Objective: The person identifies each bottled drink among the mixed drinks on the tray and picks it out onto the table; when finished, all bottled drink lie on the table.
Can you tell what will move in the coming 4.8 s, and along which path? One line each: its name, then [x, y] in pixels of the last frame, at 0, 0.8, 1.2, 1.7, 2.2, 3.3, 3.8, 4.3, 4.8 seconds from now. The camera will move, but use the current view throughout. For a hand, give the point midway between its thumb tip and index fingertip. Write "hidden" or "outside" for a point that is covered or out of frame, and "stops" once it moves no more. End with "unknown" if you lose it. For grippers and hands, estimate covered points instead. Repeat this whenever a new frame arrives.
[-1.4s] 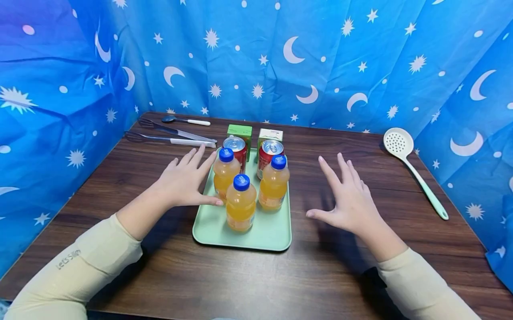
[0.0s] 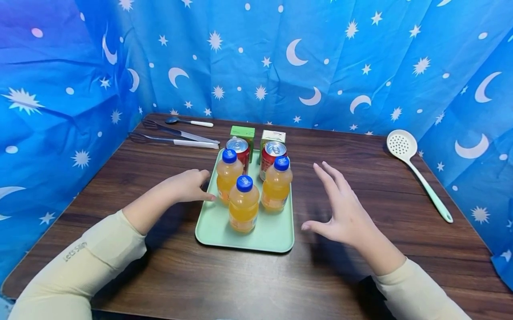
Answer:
left hand: [216, 187] [213, 191] [213, 195] [211, 196] stops
right hand: [311, 195] [311, 198] [309, 200] [298, 201] [285, 204] [268, 203] [261, 205] [256, 205] [251, 204]

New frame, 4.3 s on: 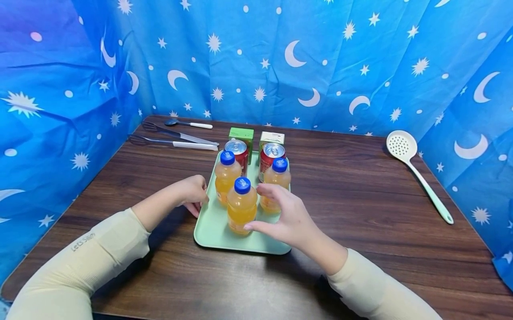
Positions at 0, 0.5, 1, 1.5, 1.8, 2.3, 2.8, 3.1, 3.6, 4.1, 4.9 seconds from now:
right hand: [254, 207] [250, 205] [246, 204] stops

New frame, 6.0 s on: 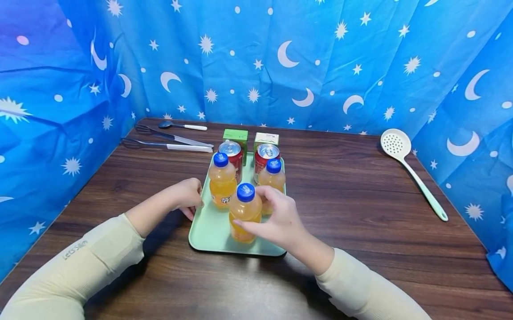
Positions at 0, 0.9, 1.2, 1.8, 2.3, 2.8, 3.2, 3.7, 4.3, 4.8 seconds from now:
orange drink bottle with blue cap: [244, 214] [252, 214] [254, 214] [259, 213] [262, 212] [265, 212] [266, 211] [270, 210] [275, 209] [278, 210]
right hand: [246, 209] [252, 209] [255, 209] [260, 208] [263, 206] [267, 206] [268, 206] [273, 205] [278, 205] [281, 205]

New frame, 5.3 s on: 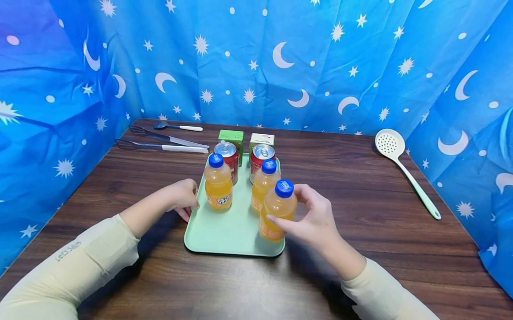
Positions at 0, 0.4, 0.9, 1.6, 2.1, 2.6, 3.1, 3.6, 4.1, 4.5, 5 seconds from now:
orange drink bottle with blue cap: [278, 211] [281, 210] [284, 209] [290, 208] [294, 208] [298, 208] [301, 208] [304, 209] [305, 208] [305, 206] [305, 203]
right hand: [281, 206] [284, 206] [287, 204] [293, 201] [298, 201] [302, 201] [306, 202] [309, 203] [310, 202] [310, 200] [310, 197]

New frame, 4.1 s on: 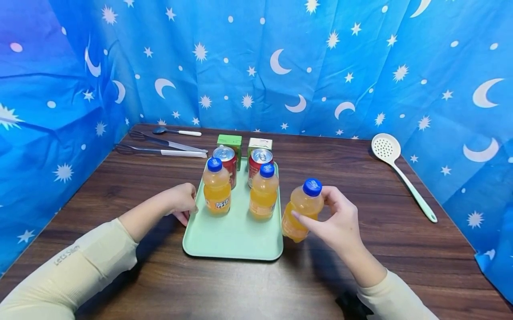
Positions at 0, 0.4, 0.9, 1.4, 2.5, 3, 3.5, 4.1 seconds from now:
orange drink bottle with blue cap: [303, 211] [303, 208] [303, 206] [303, 203] [305, 197] [305, 195] stops
right hand: [307, 204] [307, 203] [308, 199] [308, 196] [309, 191] [310, 188] stops

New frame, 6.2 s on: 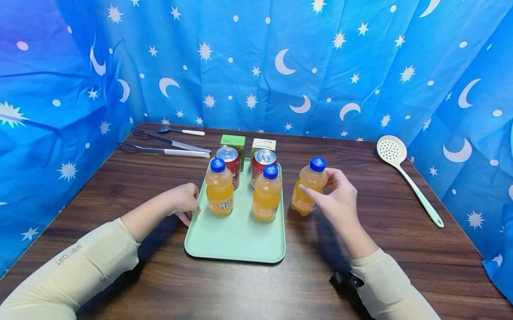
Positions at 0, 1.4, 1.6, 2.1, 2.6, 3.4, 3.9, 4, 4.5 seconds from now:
right hand: [314, 179] [313, 174] [312, 174] [312, 174] [312, 173] [312, 172] [312, 172] [312, 172] [316, 168]

